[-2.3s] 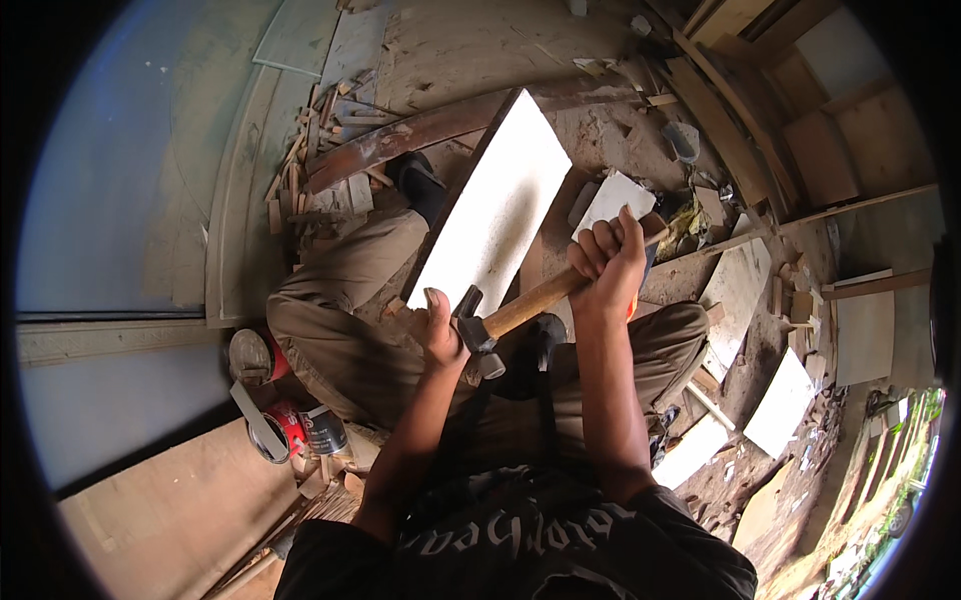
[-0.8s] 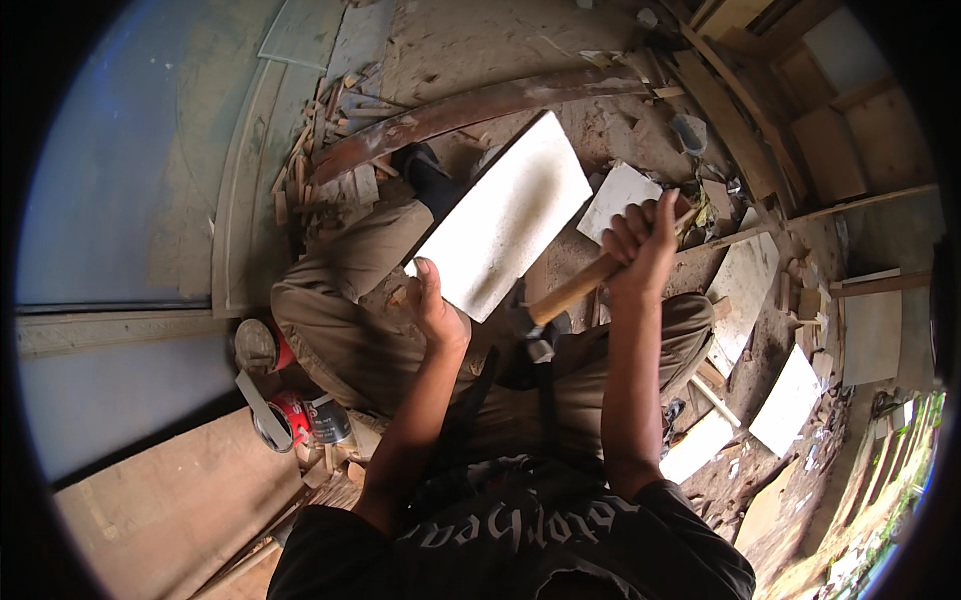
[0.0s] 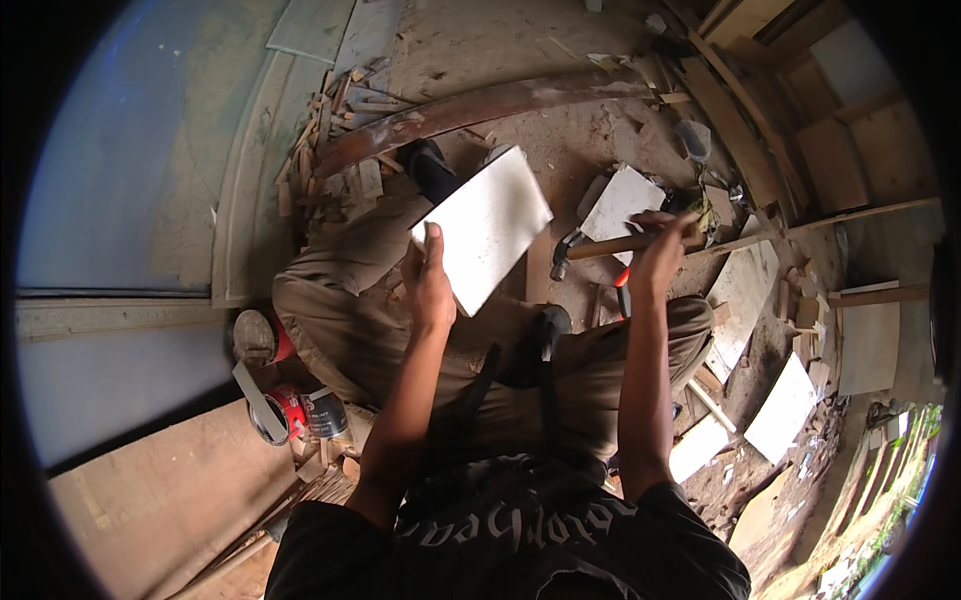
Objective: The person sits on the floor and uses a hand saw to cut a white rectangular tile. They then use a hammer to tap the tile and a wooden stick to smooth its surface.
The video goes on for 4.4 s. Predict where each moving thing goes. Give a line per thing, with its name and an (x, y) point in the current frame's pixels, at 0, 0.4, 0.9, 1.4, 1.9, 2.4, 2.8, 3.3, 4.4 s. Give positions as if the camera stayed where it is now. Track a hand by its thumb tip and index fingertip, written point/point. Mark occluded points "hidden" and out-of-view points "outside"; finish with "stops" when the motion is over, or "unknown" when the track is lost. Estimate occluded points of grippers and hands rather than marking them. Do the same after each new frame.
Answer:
white rectangular board: (483, 226) (511, 264) (537, 242) (540, 245) (540, 253) (532, 249) stops
claw hammer with wooden handle: (613, 246) (595, 284) (599, 295) (595, 298) (556, 283) (563, 315) (560, 316) (576, 296) (569, 310)
left hand: (427, 229)/(437, 231) (500, 226)/(490, 240) (528, 200)/(525, 190) (530, 199)/(533, 197) (534, 208)/(539, 205) (513, 206)/(516, 202) stops
right hand: (685, 221)/(654, 223) (597, 254)/(588, 278) (612, 272)/(597, 280) (583, 324)/(592, 308) (552, 332)/(570, 308) (571, 327)/(557, 327) (569, 332)/(553, 328) (572, 331)/(562, 325) (571, 330)/(566, 328)

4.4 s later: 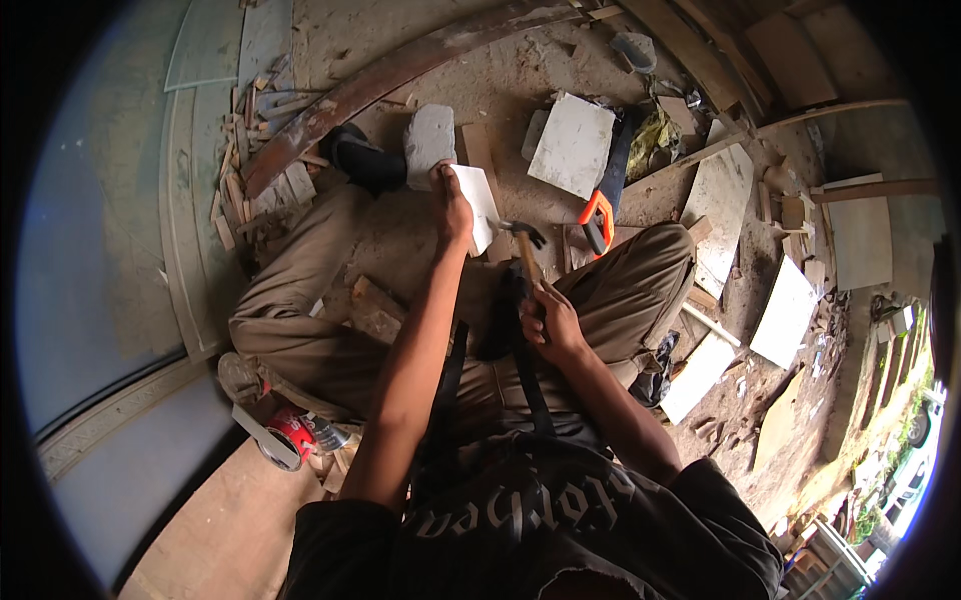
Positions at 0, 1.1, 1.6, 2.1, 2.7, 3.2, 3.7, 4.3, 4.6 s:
claw hammer with wooden handle: (530, 267) (519, 265) (515, 256) (522, 240) (519, 262) (511, 255) (512, 261) (522, 272) (521, 260)
right hand: (537, 288)/(532, 287) (532, 283)/(522, 286) (537, 286)/(528, 288) (526, 293)/(533, 260) (541, 284)/(531, 282) (536, 285)/(523, 273) (528, 299)/(533, 270) (539, 285)/(527, 279) (540, 284)/(529, 279)

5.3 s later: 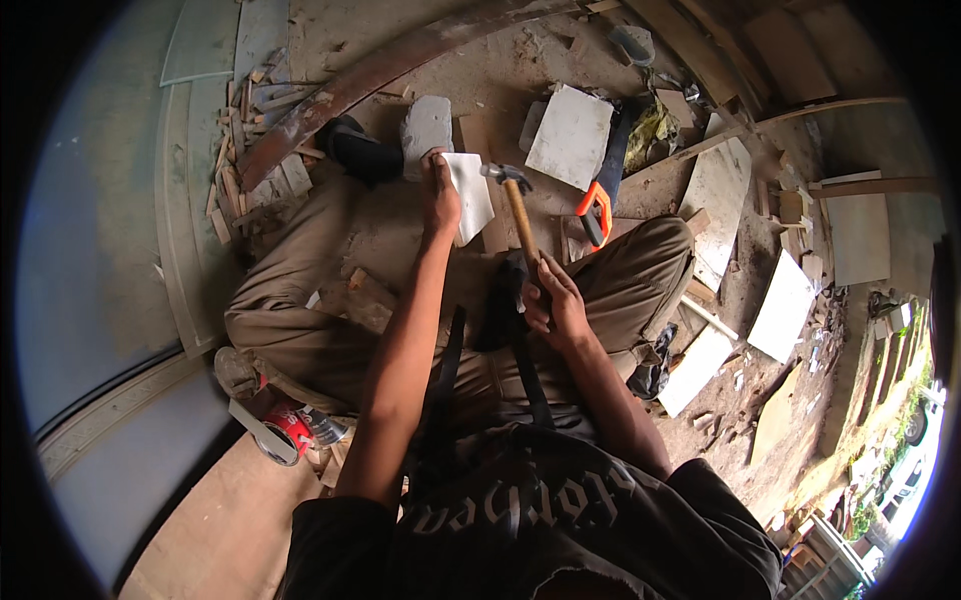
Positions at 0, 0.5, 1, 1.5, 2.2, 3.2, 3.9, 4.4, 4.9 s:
white rectangular board: (468, 196) (456, 204) (426, 197) (452, 209) (479, 246) (422, 166) (453, 181) (434, 202) (430, 208)
claw hammer with wooden handle: (522, 225) (518, 261) (513, 259) hidden hidden hidden hidden hidden hidden
left hand: (437, 158)/(442, 152) (425, 175)/(428, 173) (381, 185)/(389, 185) (380, 193)/(404, 188) (392, 203)/(427, 195) (382, 241)/(366, 191) (393, 251)/(433, 200) (437, 250)/(454, 218) (434, 251)/(450, 225)
right hand: (544, 266)/(528, 252) (518, 271)/(515, 273) (510, 276)/(514, 271) (472, 253)/(465, 217) (475, 294)/(462, 261) (457, 233)/(527, 180) (504, 230)/(538, 176) (498, 248)/(515, 182) (503, 246)/(517, 181)

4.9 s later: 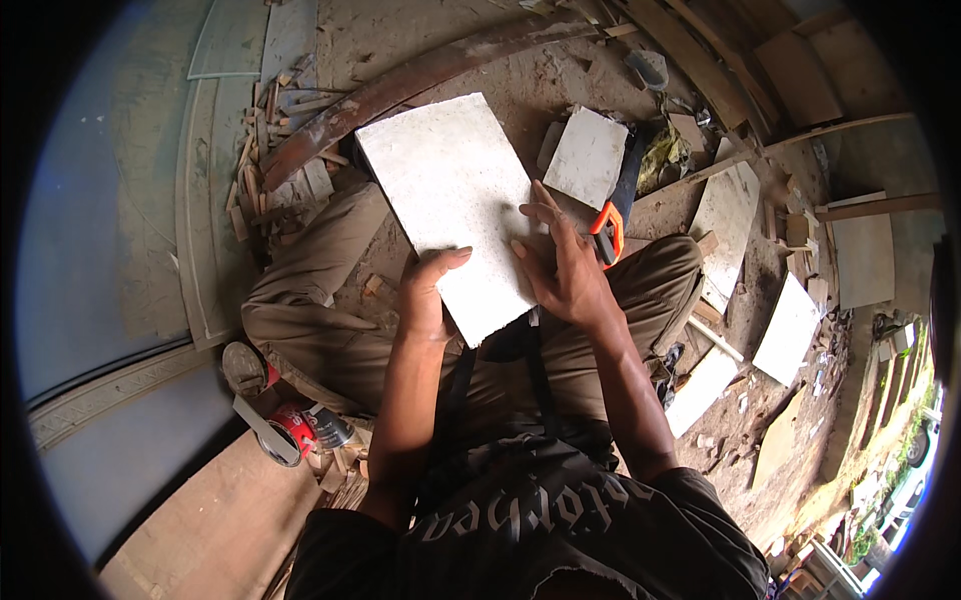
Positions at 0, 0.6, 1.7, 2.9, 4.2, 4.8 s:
white rectangular board: (458, 213) (446, 207) (424, 207) (430, 205) (432, 201) (427, 196)
left hand: (460, 253)/(475, 231) (461, 250)/(474, 229) (451, 267)/(469, 241) (456, 278)/(476, 250) (455, 277)/(467, 242) (455, 279)/(459, 244)
right hand: (525, 254)/(542, 192) (521, 240)/(527, 212) (505, 249)/(516, 231) (508, 257)/(524, 234) (512, 249)/(529, 230) (515, 247)/(537, 214)

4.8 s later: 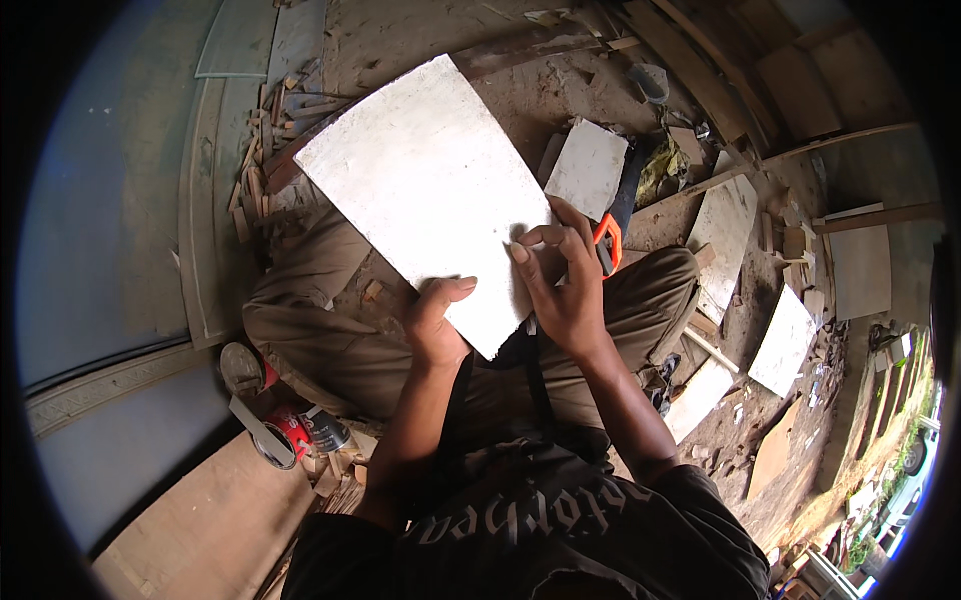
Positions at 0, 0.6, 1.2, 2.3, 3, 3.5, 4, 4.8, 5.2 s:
left hand: (458, 285)/(462, 250) (460, 289)/(469, 255) (446, 275)/(447, 245) (470, 288)/(470, 264) (454, 276)/(451, 232) (455, 286)/(455, 264) (441, 280)/(438, 233) (441, 280)/(439, 248) (439, 283)/(437, 240)
right hand: (517, 255)/(539, 223) (518, 248)/(530, 231) (503, 259)/(515, 238) (521, 251)/(533, 237) (514, 263)/(531, 237) (538, 229)/(545, 221) (545, 238)/(556, 217) (555, 228)/(563, 223) (518, 251)/(536, 214)

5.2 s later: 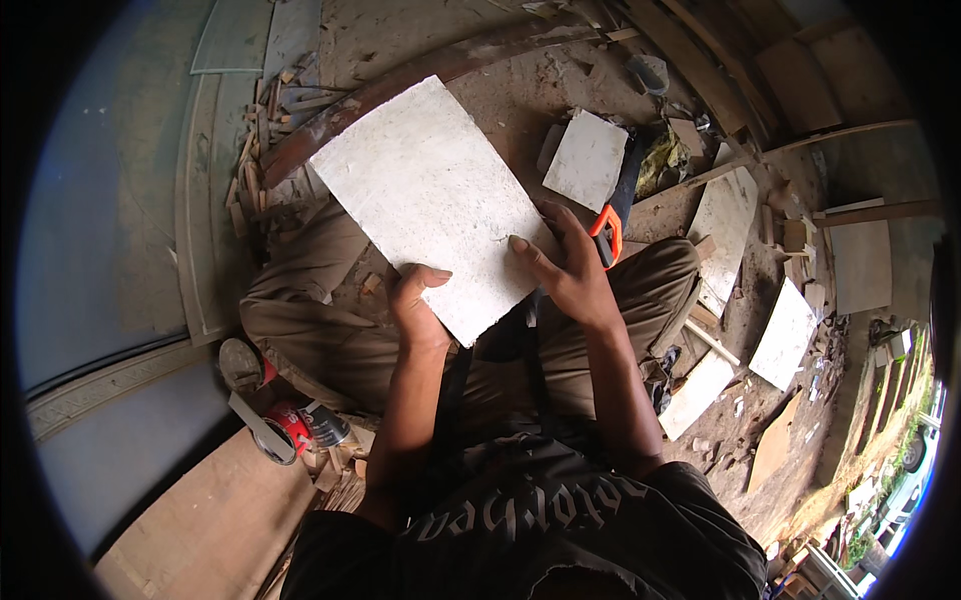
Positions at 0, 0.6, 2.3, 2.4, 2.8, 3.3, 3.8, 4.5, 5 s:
white rectangular board: (435, 207) (434, 199) (386, 226) (386, 226) (390, 227) (392, 212) (389, 210) (413, 234) (395, 217)
flat wooden strip: hidden hidden (500, 205) (500, 205) (504, 192) (502, 161) (524, 120) (499, 133) (533, 118)
left hand: (436, 275)/(434, 232) (434, 285)/(437, 238) (370, 223)/(371, 223) (371, 223)/(371, 224) (366, 226)/(376, 227) (347, 226)/(370, 211) (363, 228)/(380, 214) (389, 239)/(395, 229) (396, 228)/(350, 228)
right hand: (517, 242)/(535, 204) (518, 249)/(538, 211) (542, 243)/(555, 235) (539, 242)/(553, 233) (490, 255)/(517, 239) (495, 191)/(497, 187) (487, 194)/(483, 195) (482, 204)/(478, 216) (493, 193)/(481, 192)

